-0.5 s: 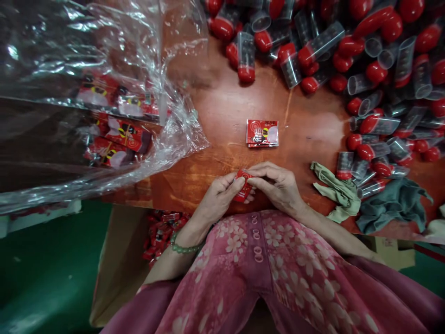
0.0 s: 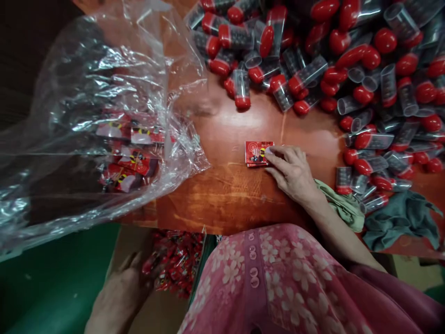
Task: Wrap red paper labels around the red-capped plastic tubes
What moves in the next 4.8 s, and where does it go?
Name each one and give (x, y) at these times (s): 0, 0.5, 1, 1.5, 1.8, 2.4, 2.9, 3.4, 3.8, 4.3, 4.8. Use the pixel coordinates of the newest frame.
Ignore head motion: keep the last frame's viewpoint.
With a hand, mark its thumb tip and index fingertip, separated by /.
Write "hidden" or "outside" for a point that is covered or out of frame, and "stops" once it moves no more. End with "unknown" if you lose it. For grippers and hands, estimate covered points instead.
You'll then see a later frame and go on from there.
red-capped plastic tube: hidden hidden hidden hidden hidden (341, 148) (307, 151) (294, 164) (280, 178) (270, 182) (268, 173)
red printed label: hidden (258, 149) (265, 152) (256, 154) (255, 151) (256, 156) (258, 153) (261, 167) (261, 179) (254, 182) (242, 169)
stack of red printed labels: (259, 154) (260, 145) (265, 149) (258, 151) stops
right hand: (267, 168)/(262, 156) (270, 165)/(262, 163) (348, 184)/(391, 174) (323, 161)/(359, 143) (317, 141)/(335, 119) (344, 150)/(334, 135) (310, 148)/(309, 137) (289, 173)/(284, 161) (280, 183)/(269, 176) (270, 186)/(263, 185) (259, 180)/(261, 177)

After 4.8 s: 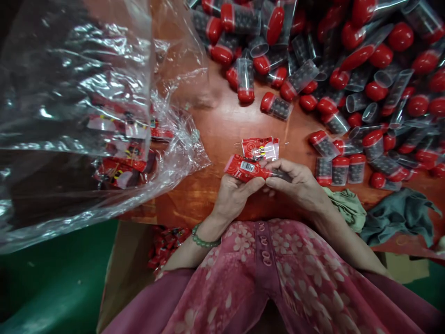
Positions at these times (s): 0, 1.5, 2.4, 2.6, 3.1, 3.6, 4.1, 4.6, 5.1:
red-capped plastic tube: (273, 173) (248, 162) (241, 160) (245, 161) (226, 194) hidden hidden hidden hidden
red printed label: (245, 169) (227, 138) (231, 148) (240, 158) (225, 193) hidden hidden hidden hidden
red-capped plastic tube: (324, 147) (324, 147) (324, 147) (324, 147) (324, 147) (324, 147) (324, 147) (320, 140) (281, 146)
left hand: (262, 180)/(264, 169) (238, 156)/(244, 154) (239, 156)/(247, 160) (250, 166)/(253, 173) (236, 203)/(244, 201) (158, 243)/(153, 236) (252, 161)/(269, 149) (260, 155)/(264, 147) (265, 158)/(262, 157)
right hand: (263, 181)/(264, 177) (252, 174)/(247, 172) (247, 175)/(248, 165) (250, 178)/(259, 172) (232, 220)/(244, 204) (270, 163)/(262, 152) (273, 160)/(266, 157) (315, 145)/(316, 132) (275, 150)/(267, 141)

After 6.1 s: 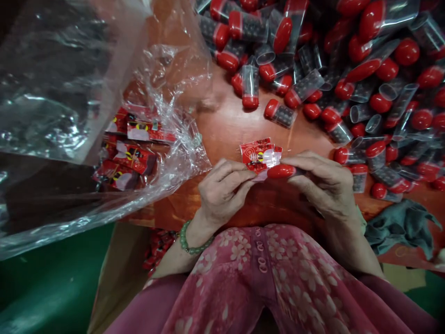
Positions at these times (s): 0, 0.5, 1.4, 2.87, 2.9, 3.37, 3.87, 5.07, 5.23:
red-capped plastic tube: (287, 172) (276, 181) (269, 192) (248, 185) (248, 185) (239, 169) (239, 167) (173, 241) hidden
red printed label: (256, 176) (255, 185) (253, 192) (226, 166) (228, 166) (230, 156) (235, 161) (177, 242) hidden
left hand: (259, 179)/(256, 177) (261, 186)/(255, 184) (262, 194)/(259, 193) (241, 179)/(245, 174) (241, 178)/(245, 173) (243, 173)/(246, 172) (244, 175)/(249, 180) (184, 247)/(189, 240) unknown
right hand: (287, 181)/(276, 165) (280, 188)/(266, 179) (272, 194)/(259, 195) (253, 189)/(251, 178) (253, 190)/(251, 180) (249, 184)/(247, 181) (246, 182)/(247, 179) (244, 206)/(249, 191) (265, 171)/(259, 157)

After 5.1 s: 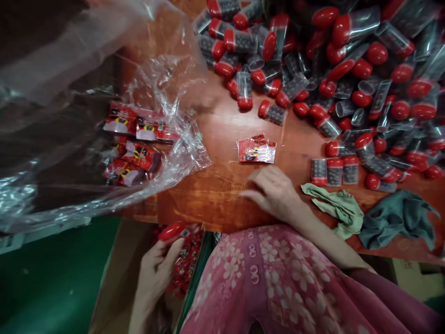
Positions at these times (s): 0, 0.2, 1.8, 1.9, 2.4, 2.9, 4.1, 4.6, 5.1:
red-capped plastic tube: hidden hidden (309, 123) (301, 137) (276, 173) (274, 178) (264, 165) (256, 165) (263, 161)
red printed label: (257, 153) (257, 153) (268, 154) (266, 155) (257, 174) (253, 179) (243, 154) (228, 154) (237, 146)
right hand: (240, 196)/(246, 183) (260, 165)/(254, 152) (318, 116)/(302, 109) (306, 135)/(294, 126) (275, 184)/(260, 170) (266, 190)/(261, 183) (259, 171)/(261, 160) (249, 168)/(252, 157) (255, 166)/(257, 153)

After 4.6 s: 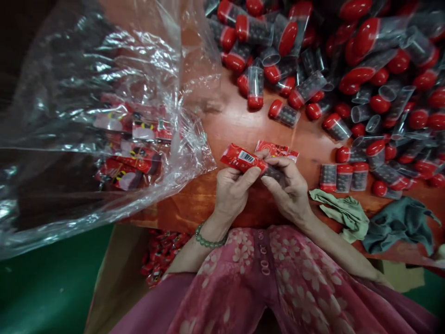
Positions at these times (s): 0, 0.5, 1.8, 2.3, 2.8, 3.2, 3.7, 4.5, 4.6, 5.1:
red-capped plastic tube: (272, 173) (281, 170) (272, 163) (242, 195) hidden hidden hidden hidden hidden hidden
red printed label: (243, 160) (255, 153) (263, 157) (237, 194) hidden hidden hidden hidden hidden hidden
red-capped plastic tube: (327, 179) (327, 179) (327, 179) (327, 179) (327, 179) (327, 179) (336, 174) (335, 163) (336, 170) (327, 179)
red printed label: hidden hidden hidden (284, 162) (273, 159) (280, 158) (293, 159) (292, 157) (294, 161) (292, 181)
stack of red printed labels: (277, 152) (277, 152) (277, 152) (277, 152) (269, 156) (273, 151) (277, 156) stops
left hand: (263, 165)/(263, 161) (277, 166)/(268, 157) (291, 172)/(285, 166) (258, 204)/(261, 201) unknown
right hand: (264, 176)/(266, 162) (275, 176)/(274, 160) (277, 183)/(283, 171) (250, 224)/(259, 200) (276, 175)/(271, 160) (283, 168)/(275, 165) (324, 178)/(331, 168) (333, 171)/(333, 161) (334, 178)/(338, 169) (325, 189)/(324, 172)

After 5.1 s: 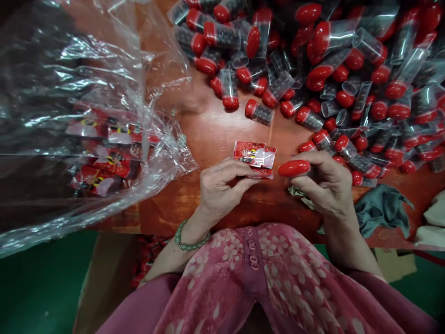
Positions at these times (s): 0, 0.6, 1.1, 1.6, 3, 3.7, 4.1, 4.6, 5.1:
red-capped plastic tube: (294, 171) (269, 186) (262, 183) (263, 175) (237, 171) (221, 170) (199, 200) hidden hidden
red printed label: (256, 173) (245, 186) (239, 185) (235, 176) (206, 150) (207, 161) (196, 200) hidden hidden
left hand: (260, 178)/(258, 178) (258, 189)/(254, 188) (253, 191)/(255, 188) (239, 192)/(243, 165) (226, 162)/(232, 164) (222, 168)/(234, 173) (214, 206)/(220, 207) (148, 257)/(147, 240) (249, 164)/(261, 152)
right hand: (290, 180)/(289, 164) (269, 190)/(261, 183) (259, 190)/(249, 190) (255, 180)/(254, 174) (237, 178)/(235, 173) (224, 186)/(234, 179) (209, 228)/(222, 208) (262, 168)/(253, 160) (267, 165)/(260, 164)

